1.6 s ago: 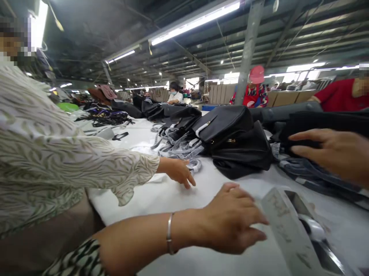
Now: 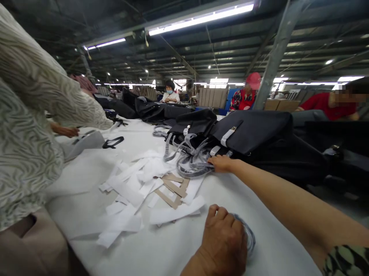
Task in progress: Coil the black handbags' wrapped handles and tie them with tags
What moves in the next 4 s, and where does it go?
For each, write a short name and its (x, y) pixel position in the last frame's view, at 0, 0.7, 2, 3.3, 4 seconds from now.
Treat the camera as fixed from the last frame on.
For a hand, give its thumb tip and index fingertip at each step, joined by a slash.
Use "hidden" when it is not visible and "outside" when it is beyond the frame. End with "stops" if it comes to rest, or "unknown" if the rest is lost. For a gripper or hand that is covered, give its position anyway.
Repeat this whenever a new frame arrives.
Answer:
black handbag with wrapped handles: (251, 133) (265, 125) (302, 184) (288, 185) (273, 182)
coiled plastic-wrapped strap with gold clasp: (243, 234) (243, 235) hidden (221, 223) (221, 223)
left hand: (247, 236)/(242, 235) (245, 232)/(240, 238) (269, 247)/(272, 258) outside outside
right hand: (216, 170)/(210, 164) (347, 110)/(339, 112) outside outside (290, 232)/(284, 238)

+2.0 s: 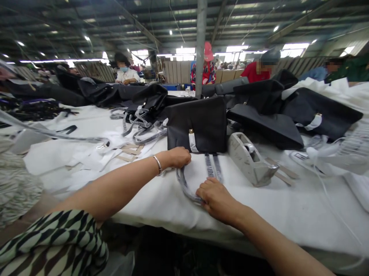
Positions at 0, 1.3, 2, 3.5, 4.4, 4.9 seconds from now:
black handbag with wrapped handles: (197, 126) (195, 130) (192, 131) (189, 135) (185, 132) (189, 134)
coiled plastic-wrapped strap with gold clasp: hidden (166, 164) (166, 164) (166, 164) (187, 157) (193, 184)
left hand: (182, 162)/(183, 167) (202, 208)/(200, 198) (190, 203)/(192, 201) (200, 214)/(193, 213) (205, 225)/(195, 215) (194, 224)/(198, 211)
right hand: (204, 203)/(200, 202) (216, 178)/(219, 183) (197, 154)/(195, 158) unknown

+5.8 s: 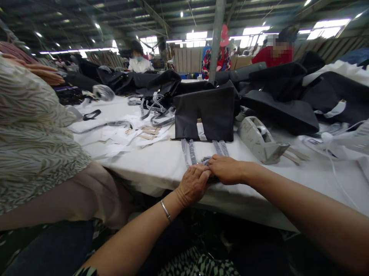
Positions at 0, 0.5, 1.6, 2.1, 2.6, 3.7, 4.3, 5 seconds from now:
black handbag with wrapped handles: (204, 115) (204, 115) (199, 106) (204, 111) stops
coiled plastic-wrapped strap with gold clasp: (206, 164) (210, 165) hidden hidden (197, 156) (205, 150) stops
brown cardboard strip: hidden hidden (291, 151) (291, 151) (288, 151) (211, 172) (221, 177) (224, 177)
white paper wrapping strip: hidden hidden hidden hidden hidden (203, 167) (209, 168) (215, 167)
right hand: (216, 174)/(212, 175) (217, 179)/(211, 167) (227, 103)/(230, 106) (278, 125)/(269, 127) (297, 150)/(296, 149) (210, 171)/(205, 170) (214, 173)/(217, 174) (219, 177)/(221, 179)

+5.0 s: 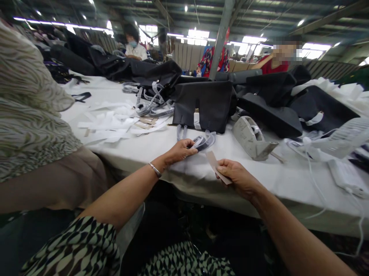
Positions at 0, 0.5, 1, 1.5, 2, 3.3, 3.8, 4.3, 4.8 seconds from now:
coiled plastic-wrapped strap with gold clasp: (200, 143) (201, 144) (201, 145) (203, 150) (201, 149) (200, 146) (199, 148) (203, 150) (202, 150)
brown cardboard strip: (219, 168) (206, 160) (207, 162) (200, 167) stops
white paper wrapping strip: (211, 159) (202, 156) (207, 163) (200, 175) (200, 174) (201, 153) (202, 156) (201, 167) (198, 166)
left hand: (198, 151)/(196, 149) (199, 151)/(196, 148) (200, 153)/(199, 150) (200, 160)/(201, 156) (198, 159)/(203, 148) (200, 157)/(200, 145) (201, 157)/(201, 152) stops
right hand: (215, 168)/(216, 169) (207, 160)/(203, 156) (203, 155)/(200, 154) (213, 155)/(211, 157) (205, 152)/(199, 151) (202, 152)/(203, 152) (204, 152)/(201, 151) (205, 169)/(203, 167) (201, 168)/(201, 171)

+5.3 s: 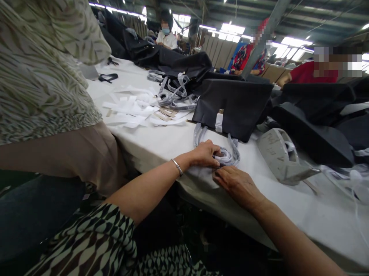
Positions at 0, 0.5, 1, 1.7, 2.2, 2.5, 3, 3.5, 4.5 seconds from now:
white paper wrapping strip: (215, 173) (215, 173) (217, 161) (218, 161) (217, 161) (217, 161) (216, 161) (217, 161) (216, 158)
left hand: (218, 166)/(219, 158) (218, 166)/(219, 158) (216, 162)/(220, 160) (216, 156)/(219, 158) (215, 157)/(218, 159) (219, 164)/(220, 159) (216, 165)/(223, 152) (218, 166)/(219, 159) (221, 160)/(216, 156)
right hand: (217, 177)/(217, 178) (220, 176)/(218, 179) (223, 162)/(219, 161) (220, 158)/(223, 157) (219, 164)/(218, 160) (218, 163)/(218, 160) (220, 163)/(218, 161) (218, 163)/(218, 160) (218, 181)/(215, 179)

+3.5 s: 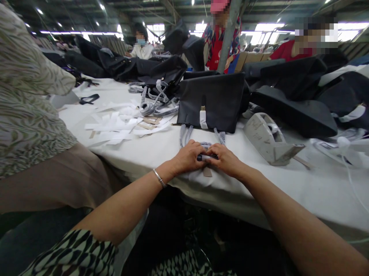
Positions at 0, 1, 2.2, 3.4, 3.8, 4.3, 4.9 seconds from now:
coiled plastic-wrapped strap with gold clasp: (206, 152) (209, 147) (199, 136) (211, 145) (208, 146) (213, 145) (219, 154)
brown cardboard strip: (207, 172) hidden (241, 148) (243, 153) (243, 153) (243, 153) (239, 151)
white paper wrapping strip: (206, 158) (205, 155) (195, 143) (205, 155) (204, 156) (208, 156) (215, 163)
left hand: (207, 162)/(207, 155) (207, 157)/(202, 153) (195, 142)/(194, 141) (204, 158)/(206, 155) (205, 160)/(205, 156) (206, 158)/(207, 156) (211, 165)/(213, 164)
right hand: (206, 159)/(206, 156) (207, 178)/(204, 177) (243, 149)/(239, 146) (211, 160)/(212, 153) (212, 159)/(212, 150) (216, 155)/(218, 152) (243, 158)/(242, 155)

